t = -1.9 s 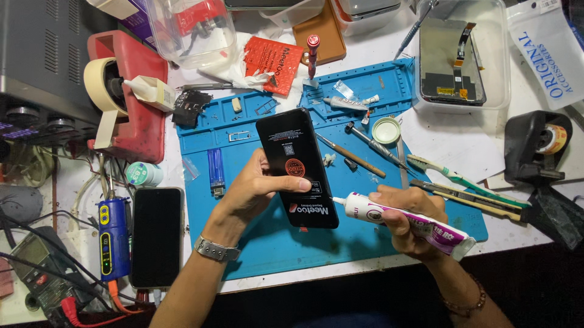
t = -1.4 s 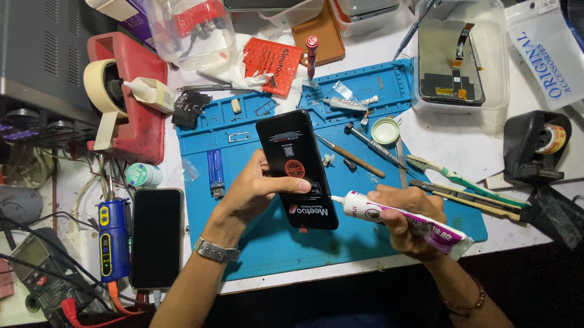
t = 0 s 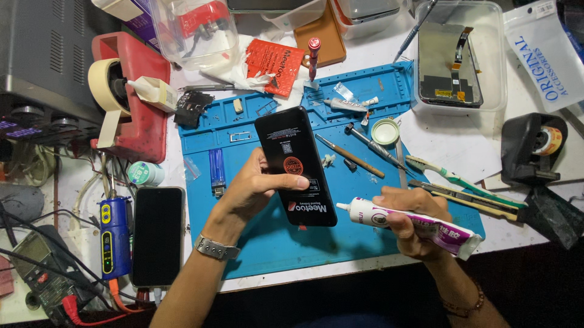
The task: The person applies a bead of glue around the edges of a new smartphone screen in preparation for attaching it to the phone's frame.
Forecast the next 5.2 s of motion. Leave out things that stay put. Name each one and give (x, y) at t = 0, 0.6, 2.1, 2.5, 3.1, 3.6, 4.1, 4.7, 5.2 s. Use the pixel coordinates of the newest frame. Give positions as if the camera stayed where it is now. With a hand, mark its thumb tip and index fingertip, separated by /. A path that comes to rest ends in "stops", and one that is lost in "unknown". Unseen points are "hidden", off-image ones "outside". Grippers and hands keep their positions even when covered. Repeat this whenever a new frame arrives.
black smartphone with Meetoo screen film: (296, 167) (261, 140) (277, 156) (284, 158) (263, 140) (188, 116) (201, 117) (206, 120) (218, 123)
white and purple glue tube: (413, 226) (389, 210) (411, 218) stops
white tissue sheet: (292, 95) (292, 95) (292, 95) (292, 95) (292, 95) (284, 111) (284, 131) (297, 144) (318, 165)
small dirty tissue wad: (328, 160) (328, 160) (340, 168) (342, 189) (344, 184) (349, 175) stops
left hand: (310, 181)/(307, 167) (273, 152)/(269, 132) (290, 168)/(287, 142) (296, 171)/(295, 148) (274, 151)/(268, 126) (191, 109)/(192, 102) (206, 118)/(195, 98) (214, 116)/(201, 103) (226, 120)/(211, 109)
right hand: (391, 217)/(384, 202) (417, 210)/(370, 198) (342, 188)/(334, 184) (341, 210)/(338, 200) (349, 207)/(347, 200) (293, 130)/(293, 107) (317, 108)/(314, 104) (325, 161)/(315, 152) (346, 186)/(332, 184)

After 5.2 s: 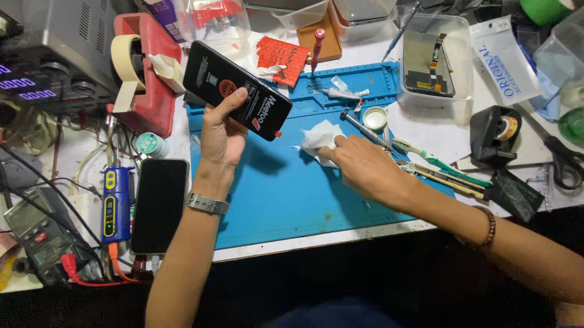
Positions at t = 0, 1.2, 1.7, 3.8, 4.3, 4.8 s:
black smartphone with Meetoo screen film: (237, 91) (225, 86) (231, 86) (233, 95) (235, 95) (237, 98)
white tissue sheet: (319, 141) (287, 143) (300, 148) (310, 143) stops
clear plastic bottle with green liquid: (574, 118) (574, 118) (574, 118) hidden hidden outside
left hand: (245, 89)/(233, 77) (234, 85)/(221, 71) (238, 87)/(223, 71) (242, 98)/(235, 77) (244, 99)/(237, 81) (245, 99)/(241, 84)
right hand: (344, 158)/(331, 158) (308, 139)/(304, 140) (352, 153)/(314, 147) unknown

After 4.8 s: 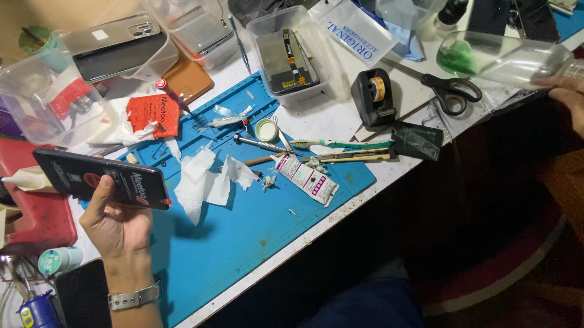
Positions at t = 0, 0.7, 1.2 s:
clear plastic bottle with green liquid: (502, 60) (490, 73) (491, 73)
right hand: (556, 87)/(532, 84) (525, 115)/(518, 98) (524, 117)/(518, 101)

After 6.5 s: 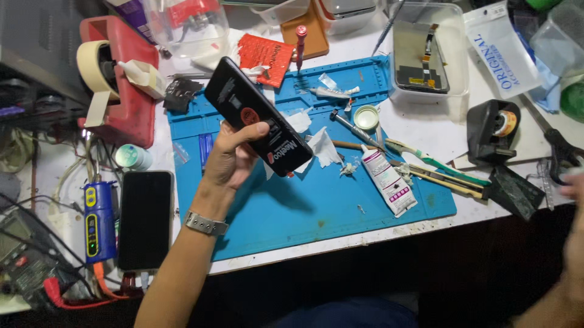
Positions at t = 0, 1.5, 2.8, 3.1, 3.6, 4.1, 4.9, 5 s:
black smartphone with Meetoo screen film: (258, 117) (272, 138) (280, 145) (288, 152) (292, 156) (282, 141) (305, 182) (298, 178)
small torn piece of white tissue: (573, 175) (304, 157) (304, 152) (307, 149) (317, 103) (328, 182) (332, 131) (350, 137)
left hand: (267, 128)/(261, 110) (290, 153)/(287, 139) (296, 161)/(298, 144) (307, 168)/(307, 149) (301, 172)/(302, 148) (282, 145)/(288, 126) (313, 181)/(319, 166) (305, 172)/(315, 157)
right hand: (583, 181)/(566, 180) (311, 161)/(308, 152) (309, 158)/(308, 152) (313, 156)/(312, 151) (322, 110)/(325, 107) (341, 183)/(324, 172) (318, 143)/(315, 135) (357, 134)/(342, 130)

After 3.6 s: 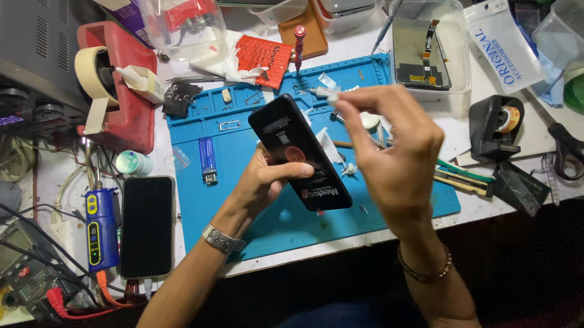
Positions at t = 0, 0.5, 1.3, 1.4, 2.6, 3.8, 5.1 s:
black smartphone with Meetoo screen film: (300, 153) (289, 137) (315, 181) (307, 176) (306, 156) (301, 155) (307, 155)
small torn piece of white tissue: (333, 97) (340, 180) (354, 125) (370, 131) (338, 192) stops
left hand: (311, 170)/(310, 144) (290, 142)/(294, 122) (324, 179)/(328, 164) (315, 171)/(324, 154) (319, 155)/(318, 132) (320, 146)/(313, 139) (320, 151)/(317, 141)
right hand: (338, 105)/(341, 101) (355, 182)/(334, 170) (332, 139)/(327, 131) (372, 131)/(354, 126) (334, 141)/(333, 143) (332, 137)/(328, 132) (337, 132)/(334, 130)

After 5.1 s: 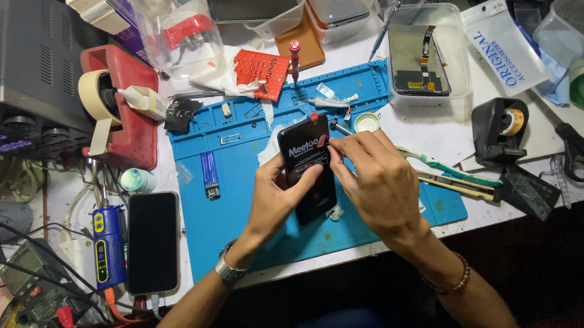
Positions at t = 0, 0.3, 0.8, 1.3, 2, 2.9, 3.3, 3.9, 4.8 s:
black smartphone with Meetoo screen film: (308, 169) (314, 171) (316, 173) (312, 173) (301, 175) (308, 189) (306, 187) (307, 184) (308, 177)
left hand: (319, 165)/(317, 154) (325, 178)/(325, 160) (328, 177)/(324, 162) (324, 172)/(318, 159) (314, 169)/(312, 147) (313, 176)/(326, 158) (312, 179)/(322, 161) (316, 178)/(323, 158) (324, 171)/(320, 162)
right hand: (335, 147)/(332, 144) (341, 147)/(341, 148) (347, 149)/(347, 149) (332, 146)/(331, 141) (357, 161)/(359, 156) (363, 178)/(344, 153) (332, 175)/(324, 162) (337, 173)/(333, 163) (331, 163)/(325, 154)

